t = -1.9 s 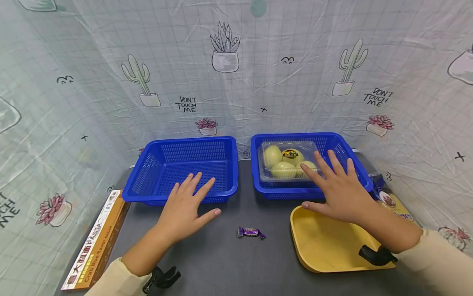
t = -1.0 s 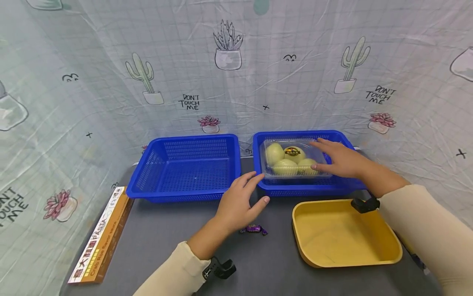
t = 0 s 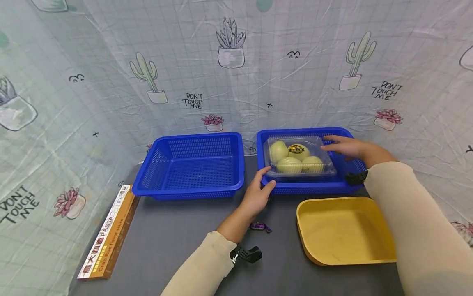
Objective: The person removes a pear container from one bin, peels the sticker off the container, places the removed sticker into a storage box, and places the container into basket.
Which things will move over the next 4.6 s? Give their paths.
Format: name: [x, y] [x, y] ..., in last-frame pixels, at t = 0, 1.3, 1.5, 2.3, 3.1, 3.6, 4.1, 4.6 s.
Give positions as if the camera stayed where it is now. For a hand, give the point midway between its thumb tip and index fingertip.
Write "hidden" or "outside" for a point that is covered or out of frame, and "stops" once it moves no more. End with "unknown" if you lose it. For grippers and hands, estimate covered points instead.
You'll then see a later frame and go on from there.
clear plastic container of pears: [299, 158] [297, 157] [297, 157] [299, 154] [305, 148] [312, 144] [309, 145] [288, 152]
black and gold round sticker: [296, 149] [294, 149] [295, 149] [294, 148] [299, 140] [308, 135] [303, 135] [283, 139]
left hand: [272, 174] [269, 172] [269, 172] [269, 172] [270, 172] [270, 161] [267, 152] [244, 151]
right hand: [322, 143] [316, 142] [316, 142] [317, 137] [325, 131] [334, 125] [333, 125] [318, 132]

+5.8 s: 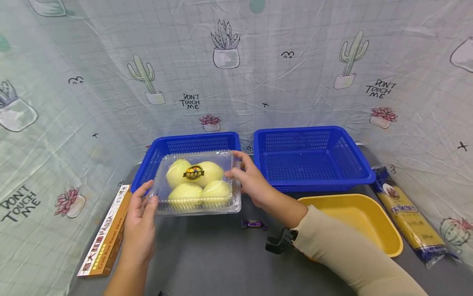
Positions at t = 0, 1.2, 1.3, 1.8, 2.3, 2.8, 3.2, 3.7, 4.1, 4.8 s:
clear plastic container of pears: [196, 183] [176, 235] stops
black and gold round sticker: [194, 173] [174, 226] [175, 228] [173, 230] [173, 229] [173, 229] [173, 229] [173, 229] [170, 231] [165, 233]
left hand: [151, 188] [126, 244] [127, 244] [129, 248] stops
right hand: [227, 161] [207, 214] [207, 215] [204, 215] [201, 211] [188, 223] [179, 229] [177, 229] [175, 230] [167, 233]

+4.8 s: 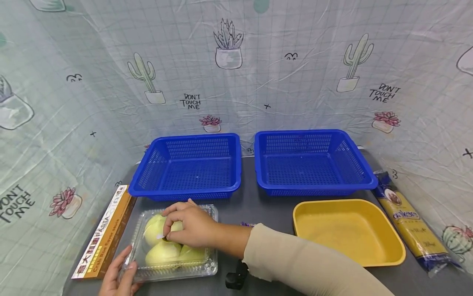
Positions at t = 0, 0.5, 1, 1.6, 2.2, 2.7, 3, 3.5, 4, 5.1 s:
black and gold round sticker: [163, 237] [175, 241] [204, 233] [252, 224] [306, 218] [323, 228] [320, 235] [320, 237] [315, 242] [315, 242]
left hand: [127, 252] [128, 252] [129, 251] [127, 251] [128, 251] [128, 251] [129, 251] [129, 251] [128, 252] [116, 212]
right hand: [165, 237] [174, 233] [205, 224] [254, 214] [309, 208] [325, 220] [325, 226] [327, 232] [324, 228] [284, 212]

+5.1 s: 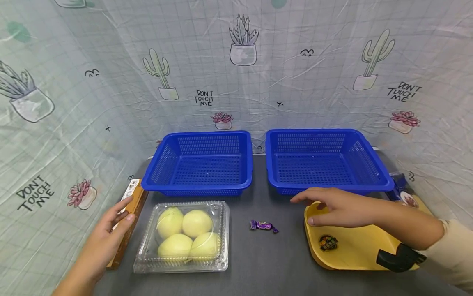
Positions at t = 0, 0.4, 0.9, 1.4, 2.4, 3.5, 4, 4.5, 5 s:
clear plastic container of pears: [185, 236] [185, 236] [185, 236] [185, 236] [185, 237] [182, 242] [183, 242] [183, 237] [187, 211]
left hand: [130, 206] [131, 190] [137, 180] [146, 174] [151, 174] stops
right hand: [297, 212] [274, 209] [254, 214] [233, 224] [217, 225] [215, 225] [215, 224] [218, 213] [223, 187]

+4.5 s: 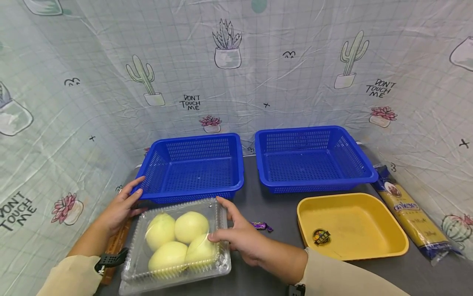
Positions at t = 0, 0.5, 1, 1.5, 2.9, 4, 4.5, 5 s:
clear plastic container of pears: [177, 243] [180, 217] [185, 180] [188, 162] [191, 164] [182, 161] stops
right hand: [211, 216] [215, 190] [218, 157] [218, 141] [208, 147] [200, 147] [197, 147] [200, 151]

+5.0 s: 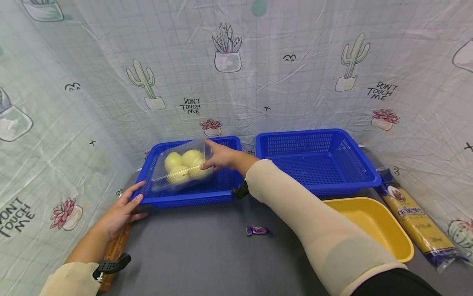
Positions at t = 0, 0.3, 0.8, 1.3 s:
right hand: [200, 154] [203, 159] [205, 163] [207, 162]

